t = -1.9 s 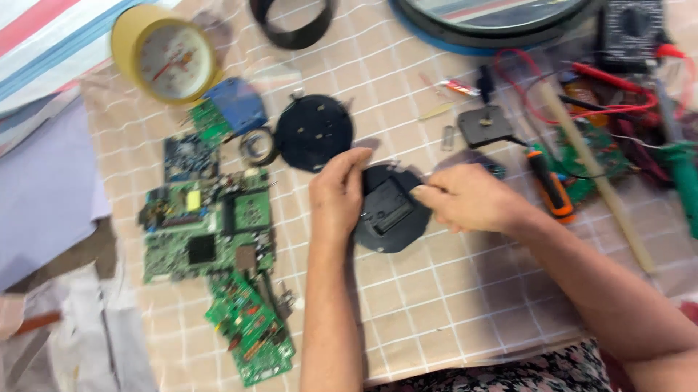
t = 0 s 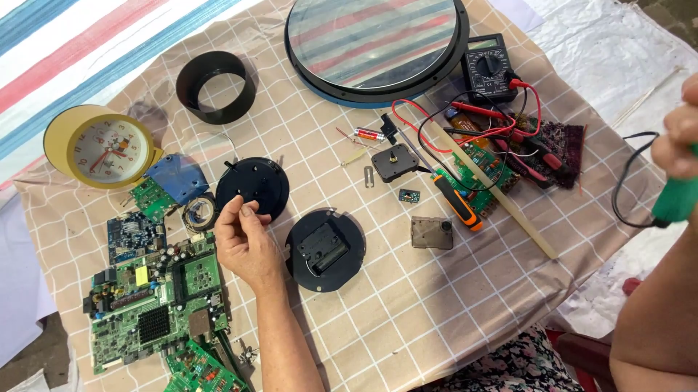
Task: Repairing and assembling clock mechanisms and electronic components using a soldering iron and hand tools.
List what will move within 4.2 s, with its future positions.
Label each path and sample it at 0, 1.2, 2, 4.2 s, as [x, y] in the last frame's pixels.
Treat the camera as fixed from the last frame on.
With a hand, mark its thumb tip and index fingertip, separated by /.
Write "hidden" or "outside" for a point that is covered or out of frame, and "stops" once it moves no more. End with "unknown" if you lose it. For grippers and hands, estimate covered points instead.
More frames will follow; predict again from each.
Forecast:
green soldering iron: [685, 180] [344, 225] [605, 110] hidden
left hand: [244, 210]/[238, 199] [309, 238]/[309, 218] [254, 209]/[259, 212] [263, 202]/[264, 201]
right hand: outside [368, 234]/[349, 209] [619, 76]/[613, 99] unknown

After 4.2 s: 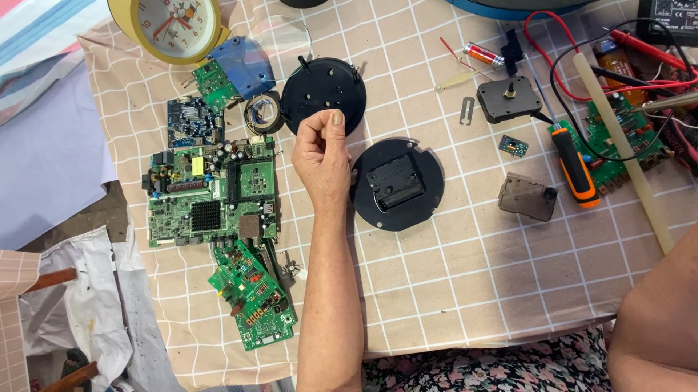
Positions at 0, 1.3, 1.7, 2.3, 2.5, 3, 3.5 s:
green soldering iron: hidden hidden hidden [673, 131] [551, 148] [521, 145] [512, 146]

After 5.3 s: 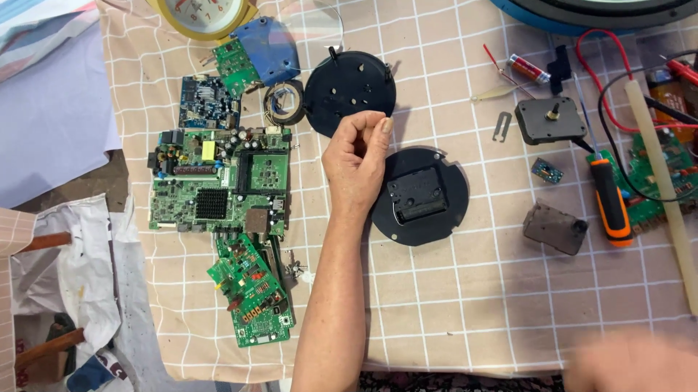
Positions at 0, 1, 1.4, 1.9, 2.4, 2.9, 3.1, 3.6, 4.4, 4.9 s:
green soldering iron: hidden [498, 233] [572, 197] [560, 192] [558, 188] [556, 187] [571, 186] [540, 183] [521, 185] [516, 188]
left hand: [387, 123]/[383, 117] [376, 125]/[378, 122] [396, 132]/[395, 129] [409, 139]/[404, 138] [411, 140]/[406, 138] [390, 129]/[390, 124] [386, 127]/[387, 121] [392, 128]/[392, 124] stops

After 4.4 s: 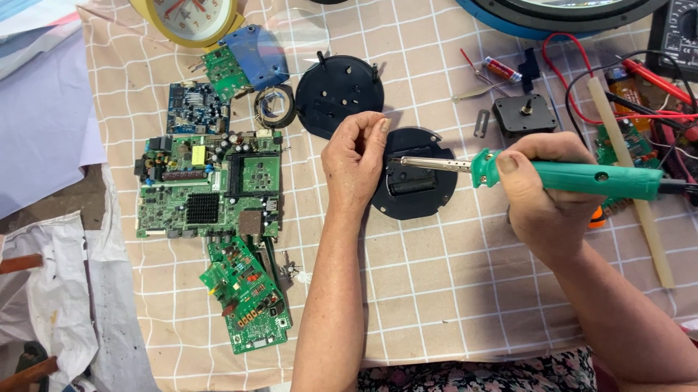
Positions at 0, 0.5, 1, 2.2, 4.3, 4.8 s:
green soldering iron: [506, 171] [502, 173] [511, 178] outside hidden hidden
right hand: [510, 154]/[516, 158] [500, 153]/[514, 164] [490, 159]/[505, 163] outside unknown

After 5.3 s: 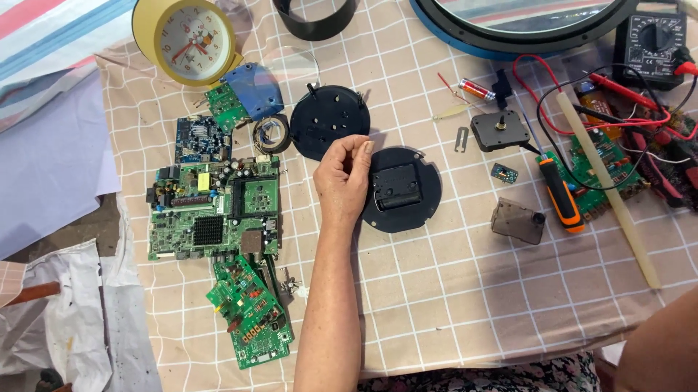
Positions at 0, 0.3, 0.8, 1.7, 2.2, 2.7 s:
green soldering iron: hidden [503, 238] [455, 229] [447, 228] stops
right hand: outside/[684, 264] [509, 256]/[518, 229] [445, 228]/[451, 222] [436, 227]/[444, 225] stops

